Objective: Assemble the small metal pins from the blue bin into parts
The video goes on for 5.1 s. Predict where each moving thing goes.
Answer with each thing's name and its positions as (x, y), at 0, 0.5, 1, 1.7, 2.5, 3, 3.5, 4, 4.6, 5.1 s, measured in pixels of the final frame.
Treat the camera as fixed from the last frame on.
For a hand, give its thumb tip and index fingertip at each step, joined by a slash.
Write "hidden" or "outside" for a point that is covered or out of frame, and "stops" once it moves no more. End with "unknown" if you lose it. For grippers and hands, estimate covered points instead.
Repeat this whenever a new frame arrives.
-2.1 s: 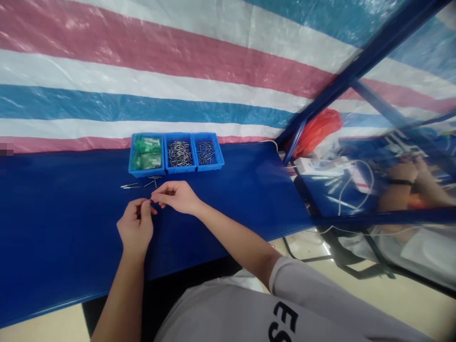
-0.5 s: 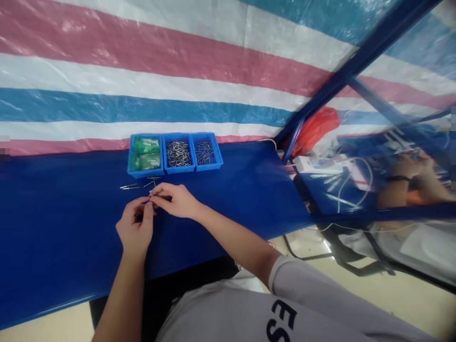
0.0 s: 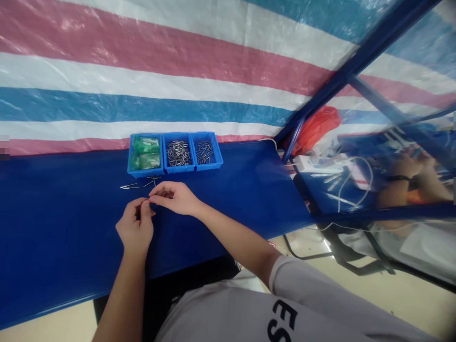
right hand: (148, 201)/(149, 198) (150, 196)/(154, 203) (149, 206)/(147, 203) (149, 199)/(156, 207) (149, 197)/(154, 203) (148, 204)/(147, 200) (148, 198)/(154, 205) (149, 201)/(148, 204) (146, 202)/(144, 203) (145, 202)/(147, 199)

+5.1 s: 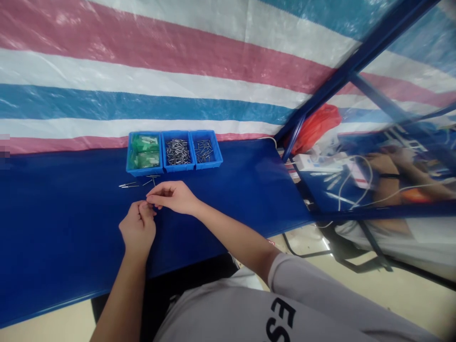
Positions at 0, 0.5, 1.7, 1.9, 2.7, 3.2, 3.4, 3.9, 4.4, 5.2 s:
small metal pin: (147, 199) (147, 200) (146, 198) (145, 199) (147, 200) (145, 201) (147, 201) (152, 190) hidden hidden
small metal pin: (154, 181) (154, 181) (154, 181) (154, 181) (154, 181) (154, 181) (154, 181) (154, 181) (154, 181) (150, 196)
left hand: (144, 204)/(149, 205) (151, 203)/(143, 197) (149, 202)/(143, 197) (148, 202)/(141, 194) (144, 203)/(143, 199) (148, 203)/(143, 197) (148, 203)/(147, 200) (141, 205)/(152, 208) (142, 204)/(152, 209) (148, 203)/(150, 203)
right hand: (144, 201)/(147, 198) (146, 196)/(149, 194) (148, 195)/(150, 193) (148, 196)/(150, 194) (147, 196)/(150, 194) (146, 198)/(150, 196) (147, 197)/(150, 196) (155, 184)/(157, 184) (164, 177)/(160, 174) (162, 196)/(151, 198)

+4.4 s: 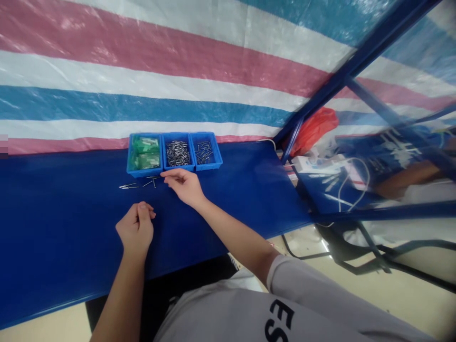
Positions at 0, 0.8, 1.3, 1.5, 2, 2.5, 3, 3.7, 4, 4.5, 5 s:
small metal pin: (154, 183) (151, 197) (148, 199) (147, 199) stops
left hand: (143, 204)/(152, 210) (149, 203)/(150, 204) (151, 204)/(148, 198) (149, 203)/(146, 198) (152, 203)/(145, 197) stops
right hand: (165, 178)/(161, 175) (163, 197)/(152, 199) (152, 200)/(155, 190) (151, 202)/(152, 195) (149, 199)/(150, 194) (146, 208)/(147, 200) (150, 196)/(149, 195) (148, 202)/(147, 198) (150, 200)/(147, 202) stops

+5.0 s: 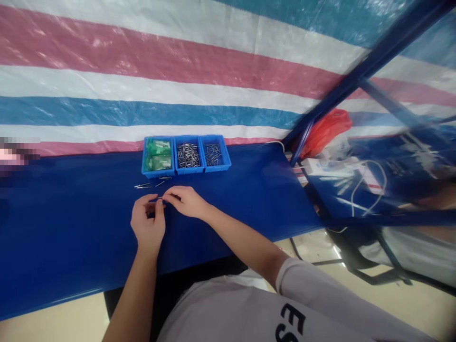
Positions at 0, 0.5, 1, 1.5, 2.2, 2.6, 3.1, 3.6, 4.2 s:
small metal pin: (158, 199) (158, 198) (157, 203) (156, 208) (159, 199) stops
left hand: (160, 201)/(155, 195) (159, 201)/(153, 196) (153, 201)/(149, 196) (148, 202)/(146, 197) (156, 201)/(149, 196) (161, 201)/(153, 194) stops
right hand: (163, 197)/(162, 201) (162, 200)/(159, 200) (163, 208)/(159, 205) (161, 215)/(161, 211) (164, 198)/(162, 201) (164, 197)/(163, 198) (163, 201)/(161, 201) (163, 198)/(163, 201) (163, 199)/(159, 199)

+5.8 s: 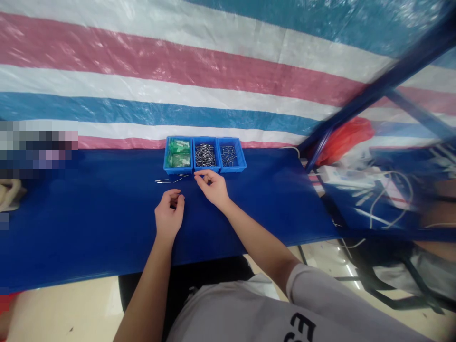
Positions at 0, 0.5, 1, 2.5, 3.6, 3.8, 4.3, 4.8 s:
thin silver metal pin: hidden hidden hidden hidden (226, 144) (227, 134) hidden hidden
right hand: (196, 176)/(193, 174) (206, 161)/(204, 161) (203, 157)/(201, 156) (233, 151)/(228, 150) (232, 149)/(225, 146) (222, 139)/(221, 134) (234, 154)/(229, 158) (235, 157)/(229, 160)

